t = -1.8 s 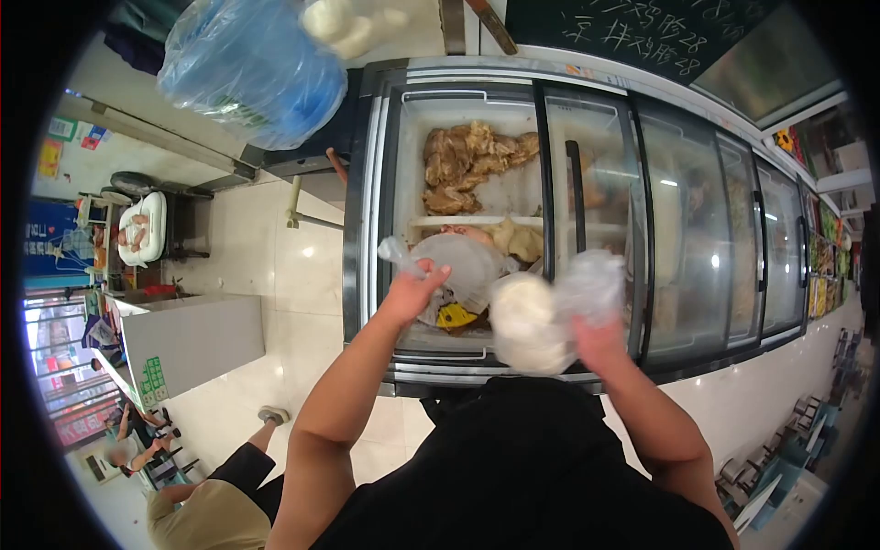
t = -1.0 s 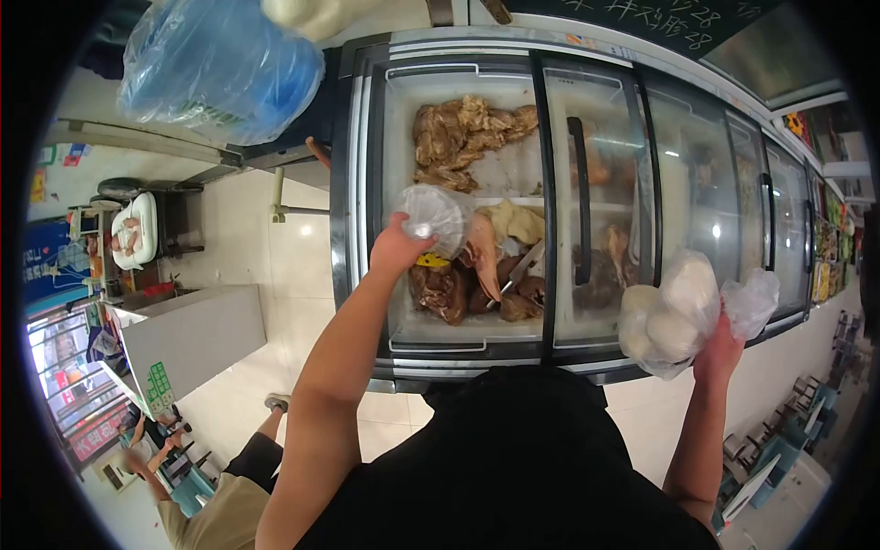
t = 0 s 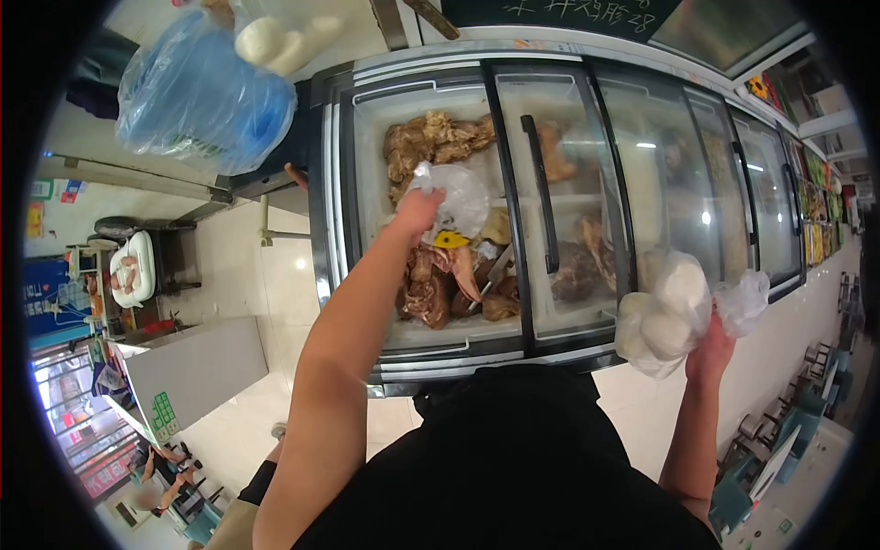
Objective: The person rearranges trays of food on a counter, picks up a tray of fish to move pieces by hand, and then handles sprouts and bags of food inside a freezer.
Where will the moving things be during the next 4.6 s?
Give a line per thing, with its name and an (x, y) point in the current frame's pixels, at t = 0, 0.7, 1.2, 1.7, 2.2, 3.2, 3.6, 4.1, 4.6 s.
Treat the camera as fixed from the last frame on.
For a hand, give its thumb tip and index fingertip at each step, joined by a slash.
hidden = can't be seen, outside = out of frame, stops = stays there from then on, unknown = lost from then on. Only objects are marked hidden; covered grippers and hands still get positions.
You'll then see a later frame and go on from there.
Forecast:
small clear plastic bag of food: (454, 201) (481, 212) (438, 205) (396, 218) (391, 222) stops
plastic bag of white buns: (668, 313) (665, 300) (660, 297) (655, 307) (675, 342) (736, 386) (718, 376) (686, 359) (723, 391)
sliding glass freezer lid with black handle: (619, 199) (619, 199) (619, 199) (619, 199) (619, 199) (623, 206) (551, 211) (487, 212) (509, 197)
left hand: (443, 189)/(443, 199) (486, 216)/(479, 226) (437, 210)/(428, 222) (394, 228)/(374, 222) (419, 279)/(411, 276) (538, 263)/(522, 258) (451, 272)/(432, 269) (370, 281)/(355, 280) (393, 275)/(376, 278)
right hand: (715, 305)/(718, 292) (709, 290)/(708, 276) (708, 287)/(708, 273) (705, 294)/(704, 279) (724, 337)/(724, 321) (768, 382)/(769, 371) (758, 369)/(758, 357) (729, 352)/(732, 336) (752, 387)/(755, 381)

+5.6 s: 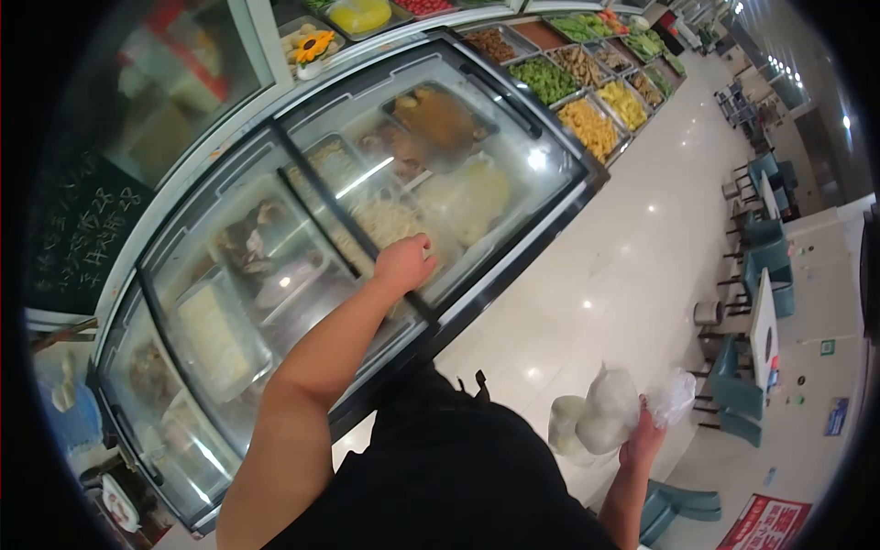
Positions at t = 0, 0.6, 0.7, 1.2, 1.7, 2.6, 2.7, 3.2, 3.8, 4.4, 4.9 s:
plastic bag of white buns: (600, 414) (659, 207) (654, 177) (602, 101) (544, 133) (516, 167) (517, 168) (522, 160) (547, 153) stops
sliding glass freezer lid with black handle: (433, 168) (433, 168) (433, 168) (444, 155) (386, 192) (382, 194) (381, 189) (382, 182) (400, 174) (455, 135) (466, 139)
left hand: (432, 259)/(425, 250) (536, 130)/(527, 116) (538, 126)/(527, 113) (533, 120)/(521, 119) (456, 163)/(446, 162) (448, 171)/(437, 185) (450, 166)/(439, 182) (450, 166)/(438, 182) (475, 166)/(468, 169) (531, 119)/(521, 131) (570, 174)/(559, 180)
right hand: (646, 400)/(654, 389) (684, 184)/(687, 179) (676, 156)/(677, 153) (625, 76)/(620, 72) (551, 117)/(548, 107) (538, 196)/(520, 189) (528, 191)/(510, 186) (545, 182)/(531, 180) (601, 154)/(598, 147) (622, 172)/(619, 169) (627, 189)/(624, 185)

